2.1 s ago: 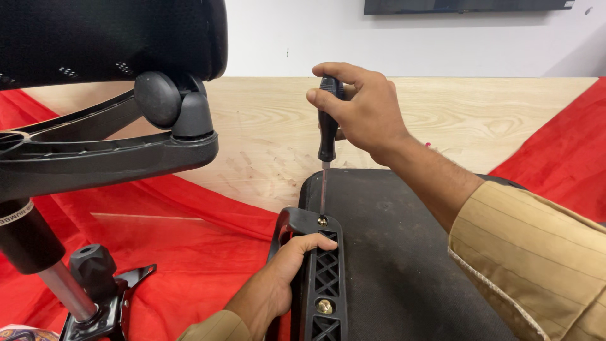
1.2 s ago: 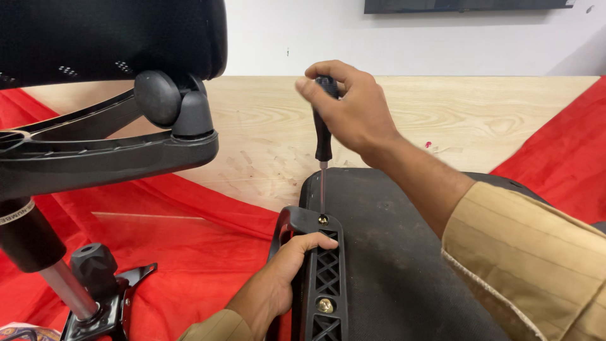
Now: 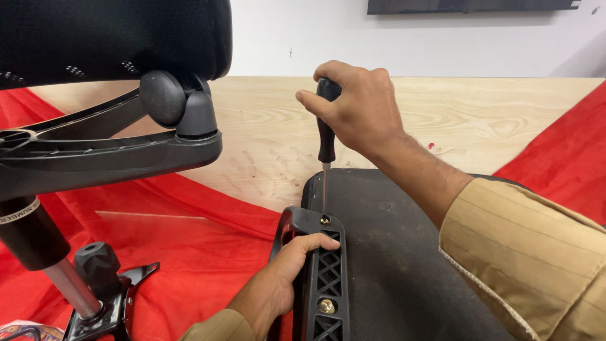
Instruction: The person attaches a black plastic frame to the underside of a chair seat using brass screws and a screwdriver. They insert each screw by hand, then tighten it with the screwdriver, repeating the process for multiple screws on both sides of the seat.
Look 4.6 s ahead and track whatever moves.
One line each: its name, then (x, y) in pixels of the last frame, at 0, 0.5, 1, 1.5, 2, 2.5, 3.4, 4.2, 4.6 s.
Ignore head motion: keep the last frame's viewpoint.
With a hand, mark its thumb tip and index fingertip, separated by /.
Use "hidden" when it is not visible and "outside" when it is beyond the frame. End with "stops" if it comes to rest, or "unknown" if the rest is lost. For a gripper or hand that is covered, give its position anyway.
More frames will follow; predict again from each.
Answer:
right hand: (308, 99)/(323, 85) (305, 105)/(327, 83) (315, 92)/(307, 74) (319, 85)/(321, 75) (303, 97)/(318, 74) (314, 88)/(297, 75) (333, 83)/(320, 80) (326, 59)/(320, 90) (344, 70)/(335, 88)

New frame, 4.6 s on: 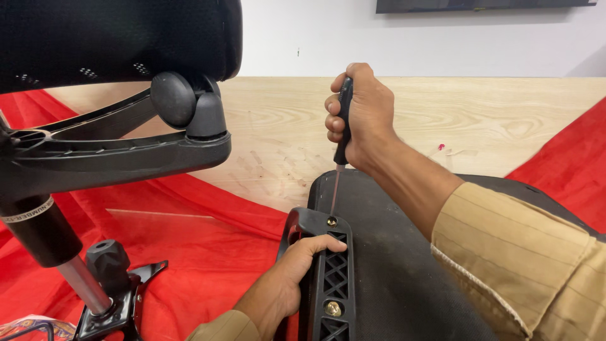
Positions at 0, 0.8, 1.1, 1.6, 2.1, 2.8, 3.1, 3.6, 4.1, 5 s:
right hand: (350, 71)/(342, 89) (330, 68)/(315, 67) (345, 56)/(326, 79) (340, 66)/(313, 74) (331, 77)/(311, 81) (338, 75)/(324, 75) (334, 64)/(315, 80) (341, 73)/(334, 85) (335, 81)/(311, 83) (313, 65)/(295, 77)

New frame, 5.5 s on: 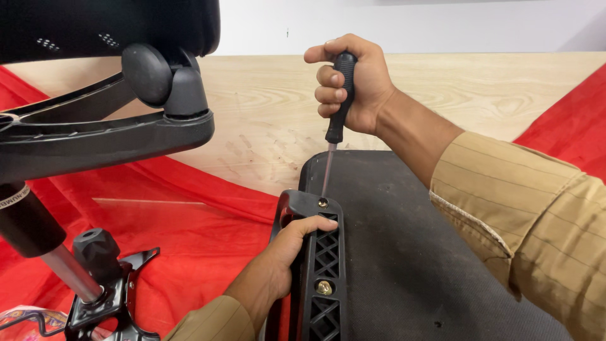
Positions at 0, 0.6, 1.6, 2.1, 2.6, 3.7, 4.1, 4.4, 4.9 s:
right hand: (328, 43)/(311, 55) (327, 44)/(307, 61) (360, 35)/(338, 70) (348, 45)/(336, 64) (347, 42)/(325, 52) (351, 51)/(340, 68) (327, 50)/(316, 59) (344, 52)/(333, 62) (323, 46)/(326, 68)

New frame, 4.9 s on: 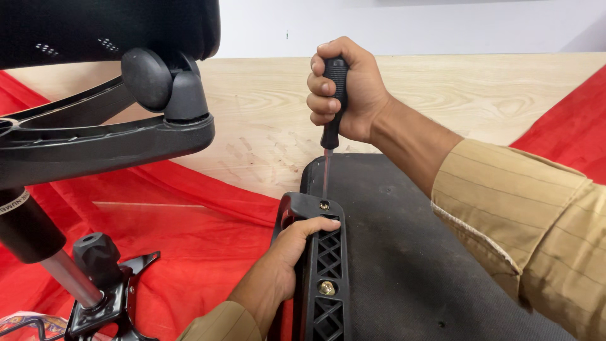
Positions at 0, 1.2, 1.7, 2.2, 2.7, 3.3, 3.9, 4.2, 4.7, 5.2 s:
right hand: (320, 48)/(323, 70) (334, 54)/(315, 58) (329, 53)/(314, 72) (329, 53)/(320, 55) (338, 53)/(323, 70) (344, 54)/(336, 58) (327, 49)/(307, 50) (344, 55)/(335, 57) (322, 53)/(308, 78) (351, 56)/(341, 61)

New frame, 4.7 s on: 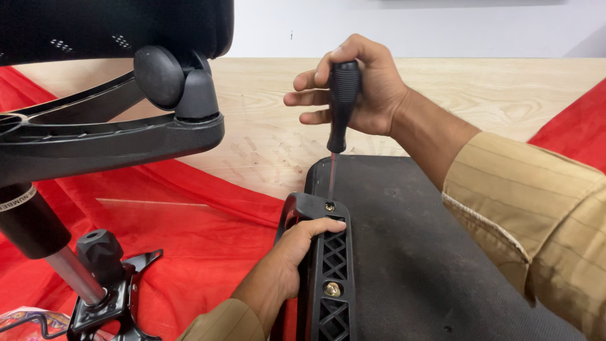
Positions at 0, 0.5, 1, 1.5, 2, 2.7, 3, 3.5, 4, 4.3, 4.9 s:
black-handled screwdriver: (338, 135) (347, 132) (342, 138) (342, 135) (353, 132) (337, 174) (353, 162) (352, 166) (353, 167) (346, 163) (328, 158)
brass screw: (332, 289) (332, 289) (332, 289) (332, 289) (332, 289) (332, 289) (332, 289) (332, 289) (321, 264) (322, 260) (323, 258)
left hand: (341, 223)/(345, 233) (342, 224)/(345, 232) (343, 225)/(346, 234) (341, 225)/(343, 236) (340, 226)/(343, 242) (336, 325)/(341, 292) (322, 288)/(327, 282) (321, 278)/(325, 287) (322, 278)/(323, 290) (322, 273)/(325, 284) (326, 270)/(328, 280)
right hand: (334, 52)/(318, 76) (362, 55)/(351, 61) (332, 59)/(302, 62) (350, 58)/(337, 57) (348, 39)/(336, 57) (314, 62)/(302, 91) (345, 30)/(329, 62) (360, 46)/(344, 76) (366, 47)/(351, 77) (360, 32)/(330, 73) (298, 80)/(305, 57)

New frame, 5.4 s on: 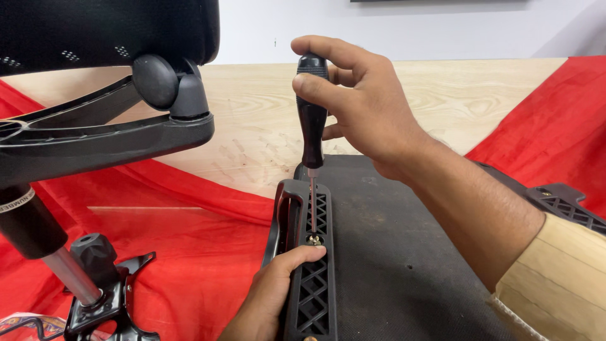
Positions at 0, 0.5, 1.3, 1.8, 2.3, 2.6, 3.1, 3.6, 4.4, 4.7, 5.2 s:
black-handled screwdriver: (312, 146) (311, 149) (316, 153) (325, 154) (324, 155) (322, 153) (323, 160) (308, 160) (301, 159) (307, 153) (318, 155)
brass screw: (314, 241) (311, 241) (314, 242) (330, 246) (335, 248) (333, 249) (318, 252) (302, 250) (299, 246) (302, 246) (295, 251)
left hand: (318, 251)/(319, 263) (315, 246)/(320, 259) (313, 250)/(306, 262) (319, 250)/(323, 266) (318, 249)/(323, 265) (319, 248)/(323, 262) (319, 254)/(317, 265) (314, 252)/(315, 263) (317, 249)/(318, 261) stops
right hand: (301, 83)/(297, 45) (317, 72)/(290, 40) (329, 90)/(298, 47) (303, 77)/(307, 56) (298, 107)/(300, 58) (316, 90)/(303, 58) (297, 113)/(304, 70) (296, 99)/(286, 60) (271, 98)/(271, 58) (283, 82)/(283, 57) (292, 92)/(303, 56)

